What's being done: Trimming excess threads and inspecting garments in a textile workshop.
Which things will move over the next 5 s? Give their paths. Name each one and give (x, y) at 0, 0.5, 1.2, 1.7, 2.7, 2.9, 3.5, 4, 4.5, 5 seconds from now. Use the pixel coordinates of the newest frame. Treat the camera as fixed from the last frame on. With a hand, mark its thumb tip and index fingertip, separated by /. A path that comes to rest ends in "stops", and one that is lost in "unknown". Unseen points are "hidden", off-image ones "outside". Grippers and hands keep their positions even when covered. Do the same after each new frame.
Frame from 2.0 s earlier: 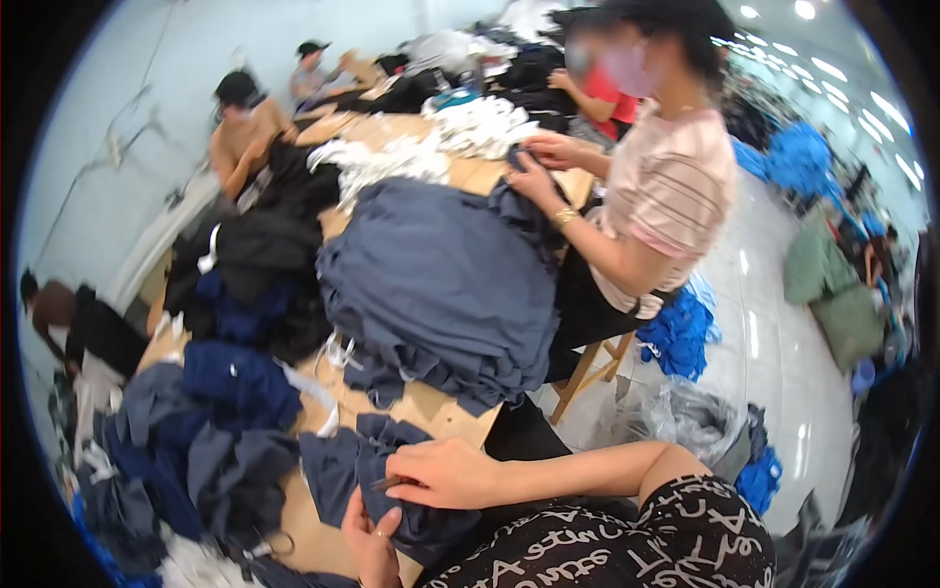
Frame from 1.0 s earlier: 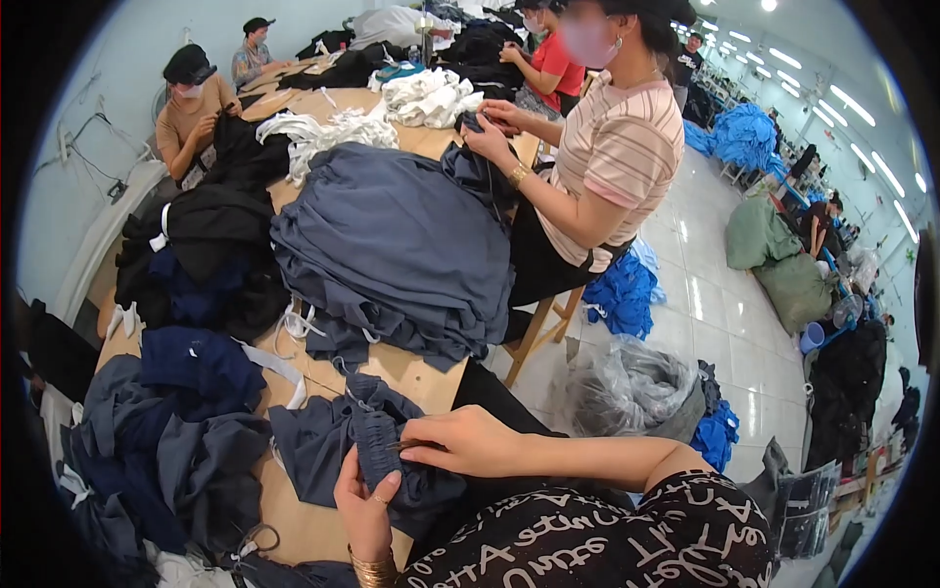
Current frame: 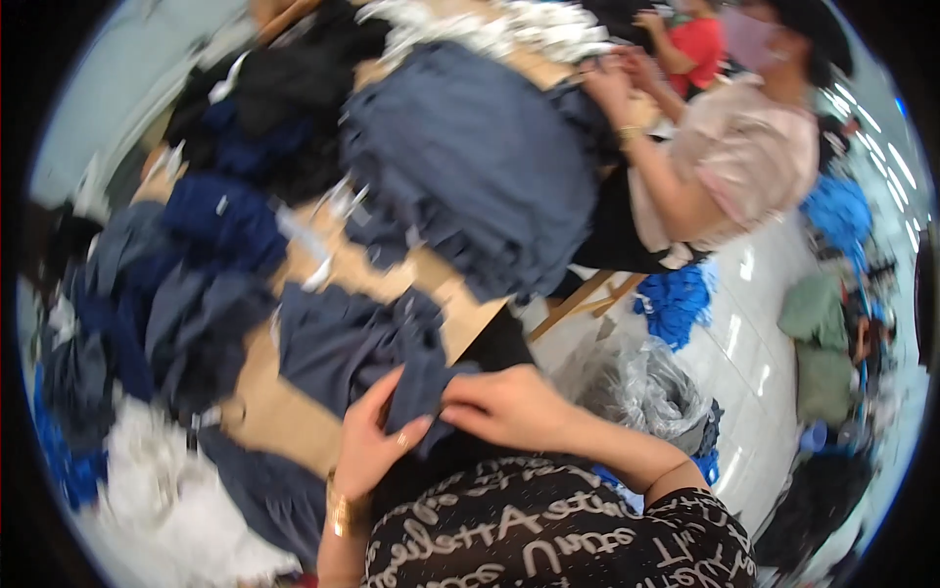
slate-gray shorts with elastic waistband: (382, 345) (392, 341) (387, 340) (390, 344) (356, 355) stops

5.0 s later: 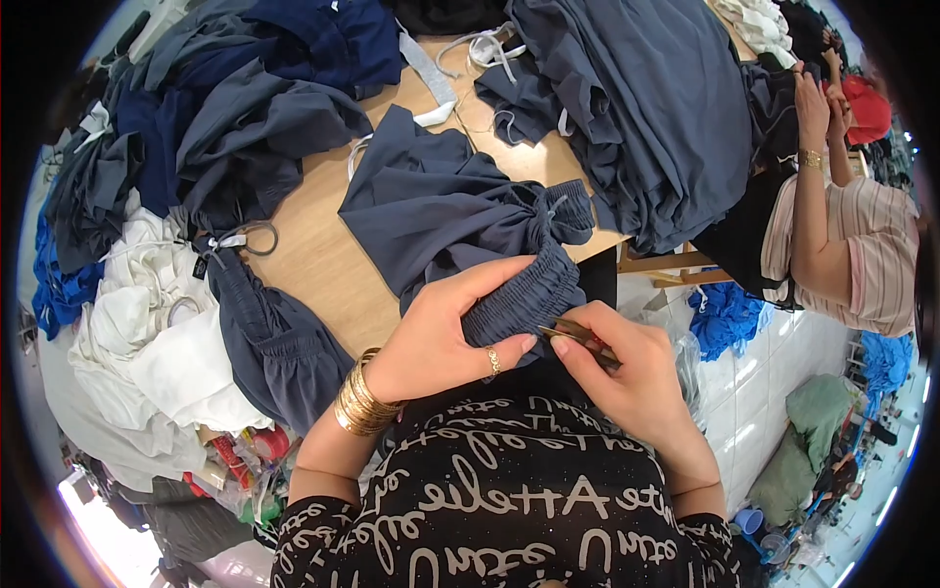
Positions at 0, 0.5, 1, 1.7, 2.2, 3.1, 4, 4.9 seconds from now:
small thread snips: (582, 338) (582, 336) (581, 331) (578, 338) (580, 335) (586, 331) (639, 314) (603, 307)
right hand: (564, 343)/(573, 330) (565, 342)/(573, 331) (560, 341)/(566, 328) (563, 343)/(569, 330) (559, 340)/(568, 328) (552, 329)/(558, 314) (583, 308)/(583, 290) (553, 317)/(566, 318)

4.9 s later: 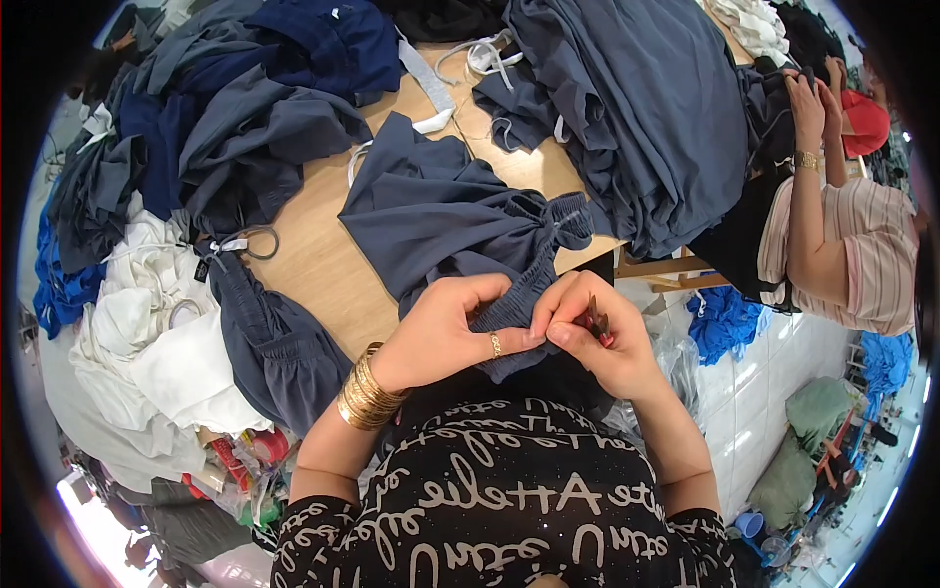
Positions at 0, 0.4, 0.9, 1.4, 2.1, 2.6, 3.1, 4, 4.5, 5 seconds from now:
slate-gray shorts with elastic waistband: (476, 235) (447, 245) (443, 231) (470, 241) (480, 257) (476, 249) stops
small thread snips: (596, 320) (584, 342) (586, 322) (587, 300) (596, 275) (593, 289) (570, 351) (564, 337) (562, 337) (579, 363)
left hand: (533, 342)/(509, 315) (530, 361)/(524, 343) (514, 324)/(512, 303) (527, 349)/(525, 311) (507, 362)/(497, 343) (522, 319)/(518, 325) (525, 321)/(511, 325) (520, 299)/(505, 316) (525, 313)/(505, 318) (535, 315)/(512, 317)
right hand: (548, 331)/(561, 332) (548, 355)/(557, 352) (608, 288)/(620, 292) (555, 322)/(534, 249) (564, 322)/(595, 304) (565, 312)/(573, 293) (556, 355)/(561, 351) (542, 349)/(546, 351) (547, 351)/(554, 360) (542, 363)/(561, 359)

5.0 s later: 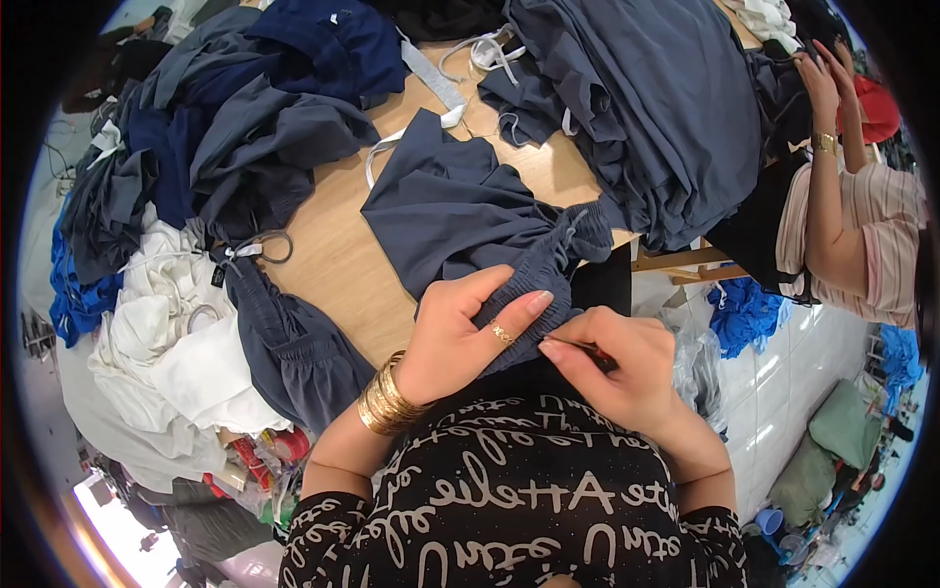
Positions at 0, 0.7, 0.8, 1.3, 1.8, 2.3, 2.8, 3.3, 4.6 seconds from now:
small thread snips: (587, 351) (594, 340) (595, 340) (591, 334) stops
right hand: (549, 352)/(568, 348) (579, 344)/(582, 335) (579, 345)/(582, 335) (572, 340)/(576, 336) (574, 342)/(577, 338) (578, 343)/(581, 337) (580, 343)/(583, 333) (580, 343)/(583, 333) (573, 337)/(577, 338)

